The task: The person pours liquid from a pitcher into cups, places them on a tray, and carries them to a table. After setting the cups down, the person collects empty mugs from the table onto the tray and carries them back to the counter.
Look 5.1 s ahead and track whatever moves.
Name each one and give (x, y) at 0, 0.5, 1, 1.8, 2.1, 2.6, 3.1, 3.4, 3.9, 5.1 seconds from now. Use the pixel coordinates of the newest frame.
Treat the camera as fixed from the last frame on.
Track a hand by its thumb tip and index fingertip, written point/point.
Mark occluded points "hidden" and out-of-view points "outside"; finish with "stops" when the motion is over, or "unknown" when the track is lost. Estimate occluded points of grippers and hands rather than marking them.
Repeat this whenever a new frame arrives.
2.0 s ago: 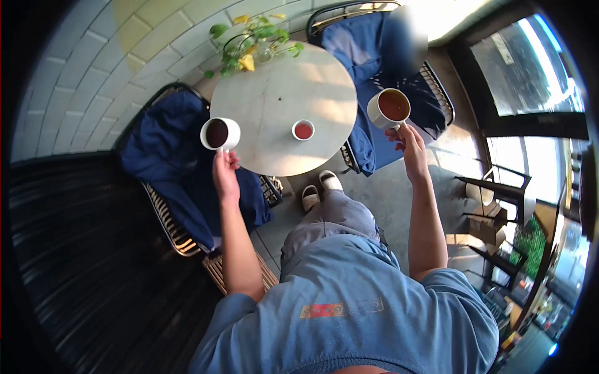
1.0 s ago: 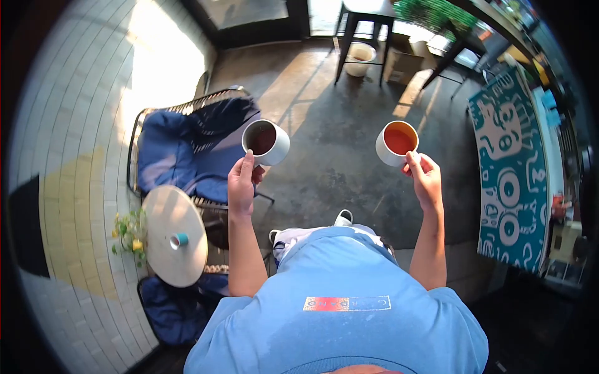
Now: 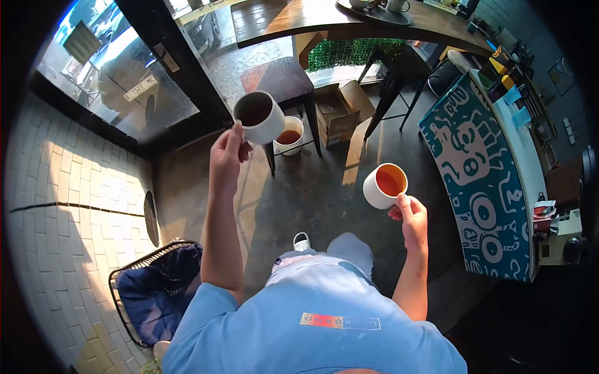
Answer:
white mug with grey interior: (259, 117) (278, 19) (284, 10) stops
white mug with orange interior: (385, 185) (382, 80) (375, 52) (343, 75) (305, 121) (285, 134) (285, 127) (286, 125) (298, 138) (293, 135)
left hand: (237, 121)/(249, 137) (267, 16)/(273, 28) (276, 7)/(281, 16) (258, 23)/(258, 32) (225, 111)/(227, 115) (240, 209)/(243, 211) (250, 215)/(253, 216) (248, 213)/(253, 212) (242, 189)/(247, 189) (256, 193)/(259, 193)
right hand: (400, 194)/(393, 203) (395, 83)/(393, 90) (387, 54)/(386, 60) (353, 80)/(365, 80) (312, 119)/(319, 124) (288, 127)/(294, 134) (291, 119)/(291, 127) (289, 120)/(290, 128) (302, 141)/(312, 142) (297, 129)/(301, 138)

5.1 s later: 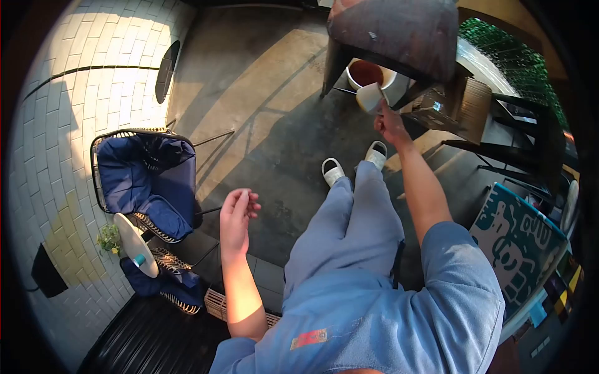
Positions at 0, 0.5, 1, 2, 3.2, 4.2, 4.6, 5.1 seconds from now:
white mug with orange interior: (371, 98) (377, 68) (376, 71) (493, 193) hidden hidden hidden hidden
left hand: (243, 192)/(250, 189) (252, 199)/(257, 199) (253, 190)/(257, 189) (385, 110)/(390, 111) unknown
right hand: (383, 95)/(378, 108) (390, 70)/(381, 76) (390, 75)/(381, 81) (506, 223)/(486, 233) unknown

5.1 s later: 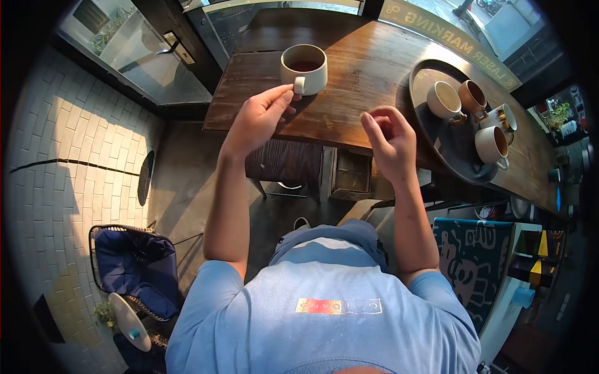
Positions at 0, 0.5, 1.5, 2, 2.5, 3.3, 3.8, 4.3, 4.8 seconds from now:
white mug with grey interior: (304, 69) (303, 67) (291, 145) (272, 227) (278, 201) (286, 173) (289, 184) (280, 226) (321, 233)
left hand: (290, 90)/(299, 88) (213, 132)/(217, 123) (257, 269)/(251, 261) (223, 279)/(223, 271) (234, 278)/(236, 275) (247, 279)/(247, 277) (253, 282)/(251, 279) (240, 267)/(237, 260) (292, 245)/(296, 224)
right hand: (365, 115)/(368, 116) (298, 76)/(293, 82) (312, 162)/(324, 166) (281, 235)/(296, 233) (281, 200)/(288, 205) (293, 169)/(291, 178) (289, 184)/(291, 192) (287, 233)/(293, 235) (330, 255)/(354, 253)

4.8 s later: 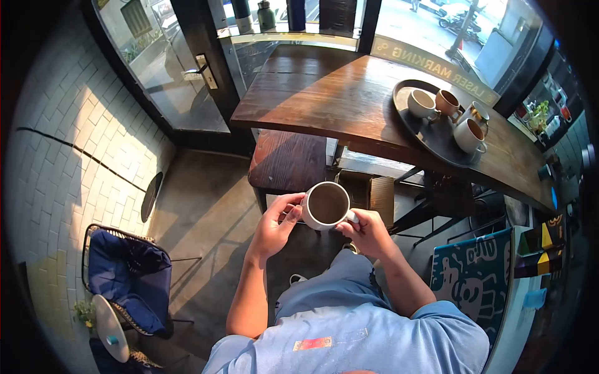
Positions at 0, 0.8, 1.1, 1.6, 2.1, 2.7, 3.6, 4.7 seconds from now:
white mug with grey interior: (326, 206) (452, 143) (452, 136) (452, 136) (452, 137) (430, 144) (431, 144) (440, 135)
white mug with orange interior: (470, 136) (470, 136) (470, 136) (470, 136) (470, 136) (458, 139) (459, 139) (479, 151)
round black serving tray: (437, 123) (437, 123) (437, 123) (437, 123) (437, 123) (439, 126) (443, 126) (467, 131)
small cream cup with wooden handle: (421, 104) (421, 104) (421, 104) (421, 104) (421, 104) (421, 103) (423, 103) (454, 91)
small terracotta cup: (447, 103) (447, 103) (447, 103) (447, 103) (447, 103) (444, 103) (447, 102) (479, 109)
white mug with gold pattern and handle: (475, 116) (475, 116) (475, 116) (475, 116) (475, 116) (469, 116) (471, 116) (502, 132)
left hand: (300, 207)/(304, 194) (444, 142)/(435, 129) (452, 141)/(439, 122) (452, 140)/(438, 122) (452, 142)/(437, 125) (411, 121)/(394, 116) (402, 113)/(389, 113) (414, 91)/(416, 96)
right hand: (334, 225)/(356, 226) (455, 160)/(464, 168) (455, 148)/(456, 157) (457, 148)/(458, 152) (504, 140)/(499, 148) (462, 117)/(461, 116) (467, 111)/(464, 111) (505, 136)/(501, 135)

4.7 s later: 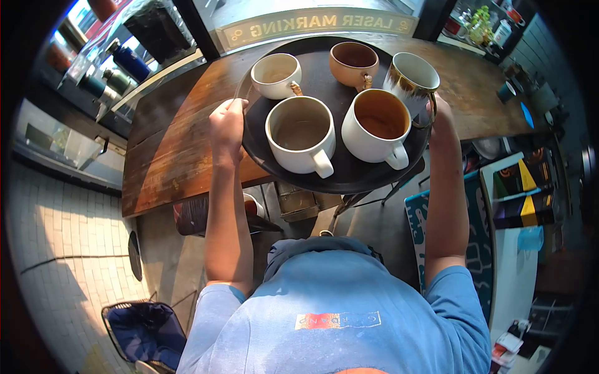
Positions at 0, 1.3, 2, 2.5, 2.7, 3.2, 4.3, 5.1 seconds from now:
white mug with grey interior: (300, 135) outside outside outside outside outside hidden (524, 361)
white mug with orange interior: (376, 125) outside outside outside outside outside hidden (523, 366)
round black serving tray: (335, 114) outside outside outside outside outside hidden (529, 355)
small cream cup with wooden handle: (276, 77) outside outside outside outside hidden hidden hidden
small terracotta cup: (354, 65) outside outside outside hidden hidden hidden hidden
white mug with gold pattern and handle: (410, 81) outside outside outside outside hidden hidden hidden
left hand: (241, 99)/(250, 102) outside outside outside outside outside unknown
right hand: (420, 83)/(416, 80) outside outside outside outside outside unknown

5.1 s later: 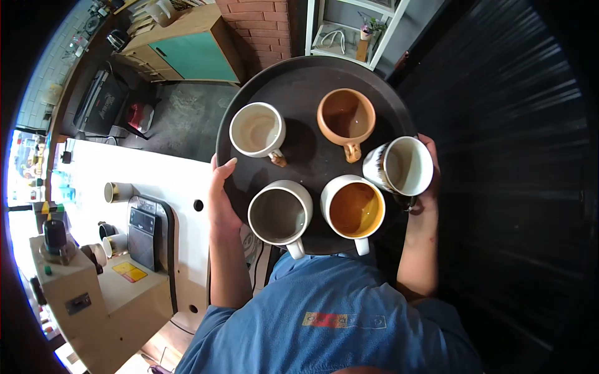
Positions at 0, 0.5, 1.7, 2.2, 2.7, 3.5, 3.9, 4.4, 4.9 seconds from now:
white mug with grey interior: (280, 213) (290, 130) (137, 96) (104, 92) (95, 131) (97, 161) (96, 166) stops
white mug with orange interior: (353, 208) (352, 124) (165, 65) (122, 71) (99, 114) (93, 153) (92, 159) stops
round black serving tray: (317, 155) (319, 94) (146, 81) (113, 94) (101, 138) (103, 176) (102, 182) stops
small cream cup with wooden handle: (257, 130) (272, 68) (110, 95) (87, 111) (86, 159) (99, 192) (99, 198) stops
small terracotta cup: (346, 117) (339, 56) (135, 59) (99, 85) (86, 137) (89, 181) (90, 187) stops
white mug with gold pattern and handle: (400, 166) (383, 81) (159, 38) (113, 59) (88, 111) (81, 158) (80, 165) stops
left hand: (231, 161)/(237, 142) (243, 85)/(252, 81) (107, 114)/(109, 110) (88, 123)/(88, 123) (92, 170)/(94, 172) (106, 189)/(107, 200) (102, 193)/(104, 204) (102, 192)/(105, 201) (94, 183)/(87, 206)
right hand: (418, 137)/(412, 133) (396, 73)/(392, 72) (167, 28)/(168, 30) (115, 56)/(116, 58) (87, 112)/(88, 114) (83, 165)/(85, 166) (84, 171)/(86, 172) (81, 170)/(84, 172) (71, 184)/(71, 191)

